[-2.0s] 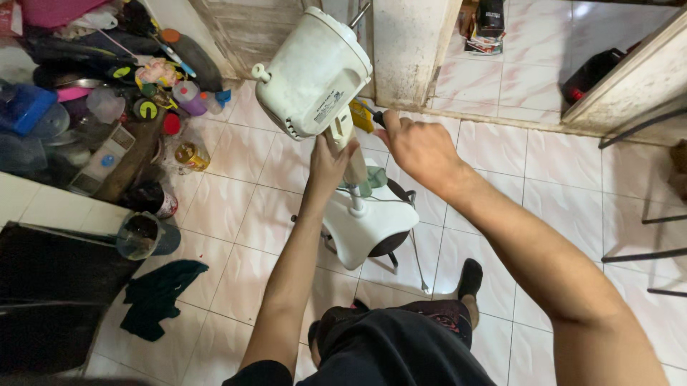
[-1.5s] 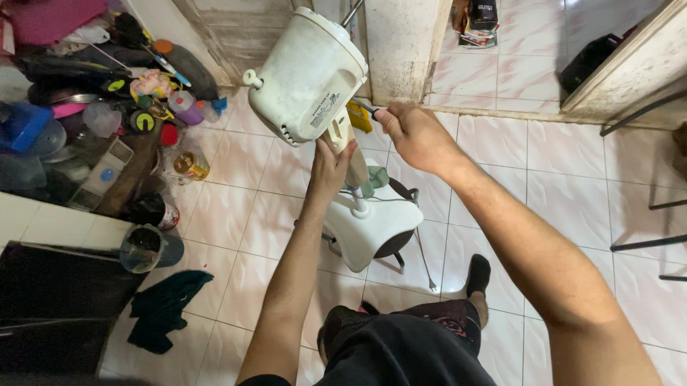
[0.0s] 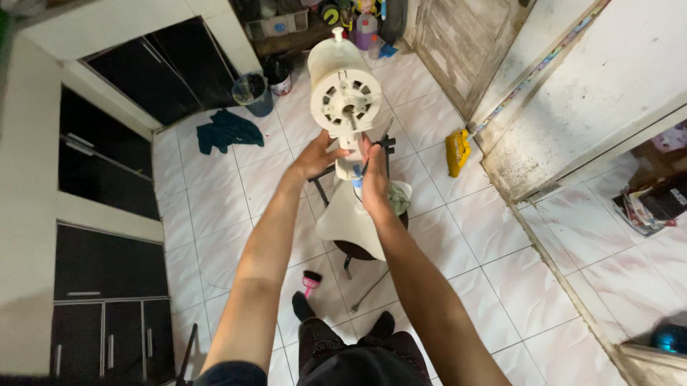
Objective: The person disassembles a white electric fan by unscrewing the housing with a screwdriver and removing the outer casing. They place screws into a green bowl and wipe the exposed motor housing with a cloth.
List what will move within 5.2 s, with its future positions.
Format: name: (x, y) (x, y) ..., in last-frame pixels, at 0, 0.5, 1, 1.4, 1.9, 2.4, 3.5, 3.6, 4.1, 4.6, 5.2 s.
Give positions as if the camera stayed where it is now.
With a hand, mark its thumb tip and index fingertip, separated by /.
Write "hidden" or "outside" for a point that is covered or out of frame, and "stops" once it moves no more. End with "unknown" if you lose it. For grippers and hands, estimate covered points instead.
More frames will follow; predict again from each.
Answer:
white electric stand fan: (349, 139) (347, 145) (350, 138) (351, 143) (369, 135) (369, 135) (369, 135) (365, 137) (356, 142) (373, 131) (381, 128)
black-handled screwdriver: (382, 139) (398, 108) (398, 85) (403, 96) (436, 139) (484, 182) (424, 69) (400, 65) (389, 68) (390, 64) (402, 63)
light green cloth: (397, 199) (397, 199) (397, 199) (397, 199) (397, 199) (395, 205) (331, 94) (323, 126) (208, 101) (321, 205) (375, 207)
left hand: (348, 153)/(341, 123) (299, 100)/(323, 83) (322, 111)/(311, 84) (324, 107)/(319, 79) (332, 165)/(336, 160) (416, 220)/(417, 210) (341, 143)/(325, 106) (352, 169)/(348, 136) (293, 151)/(289, 141) (267, 218)/(278, 214) (341, 208)/(349, 203)
right hand: (379, 151)/(366, 139) (388, 113)/(390, 90) (393, 90)/(384, 80) (392, 103)/(389, 94) (430, 145)/(424, 137) (483, 188)/(473, 180) (423, 78)/(395, 60) (399, 74)/(370, 60) (385, 75)/(363, 54) (393, 72)/(361, 60) (405, 71)/(383, 75)

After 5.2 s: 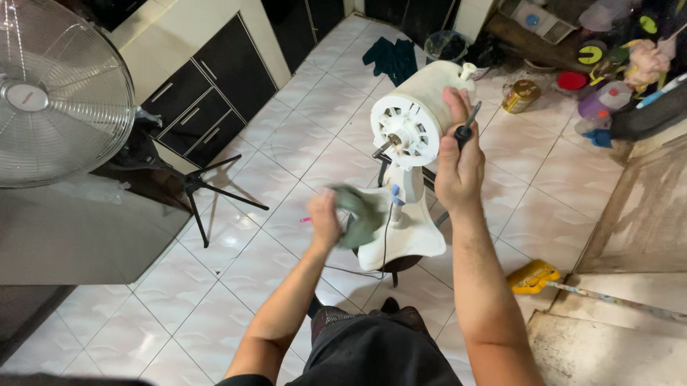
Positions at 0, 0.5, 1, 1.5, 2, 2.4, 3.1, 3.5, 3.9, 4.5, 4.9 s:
black-handled screwdriver: (464, 132) (457, 132) (459, 128) (474, 130) (472, 134) (463, 133) (460, 128) (465, 123) (460, 124) (463, 120) (473, 114)
light green cloth: (356, 214) (389, 102) (332, 128) (380, 96) (415, 72) (340, 124) (321, 140) (390, 167) (329, 109) (313, 112) (387, 176)
left hand: (333, 187)/(347, 192) (401, 135)/(393, 123) (323, 122)/(313, 88) (379, 109)/(388, 78) (383, 104)/(383, 71) (340, 128)/(330, 115) (297, 138)/(297, 116) (387, 191)/(393, 185) (336, 131)/(307, 105) (320, 146)/(310, 121) (365, 190)/(373, 175)
right hand: (450, 138)/(444, 126) (444, 137)/(454, 103) (445, 131)/(444, 99) (459, 137)/(444, 131) (458, 138)/(446, 134) (447, 136)/(455, 103) (446, 132)/(453, 96) (450, 127)/(445, 103) (447, 128)/(440, 109) (450, 125)/(441, 110) (462, 122)/(442, 125)

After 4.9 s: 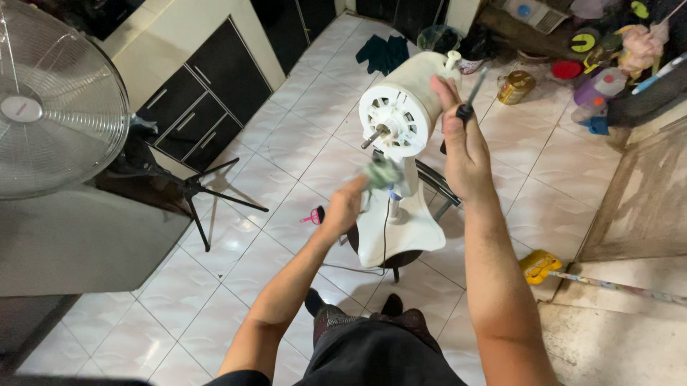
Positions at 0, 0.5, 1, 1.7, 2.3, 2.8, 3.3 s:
white electric stand fan: (405, 155) (391, 156) (401, 153) (402, 153) (402, 154) (403, 156) (383, 155)
black-handled screwdriver: (465, 109) (475, 102) (459, 103) (453, 107) (428, 121) (431, 124) (437, 153)
light green cloth: (382, 175) (463, 128) (315, 149) (329, 154) (350, 167) (384, 133) (331, 129)
left hand: (362, 190)/(369, 174) (418, 180)/(434, 151) (305, 158)/(307, 138) (291, 145)/(295, 124) (368, 122)/(358, 133) (365, 129)/(356, 143) (331, 125)/(333, 103)
right hand: (454, 117)/(434, 122) (460, 113)/(432, 98) (456, 112)/(440, 126) (444, 113)/(434, 83) (417, 128)/(429, 86) (420, 131)/(433, 89) (401, 152)/(418, 152)

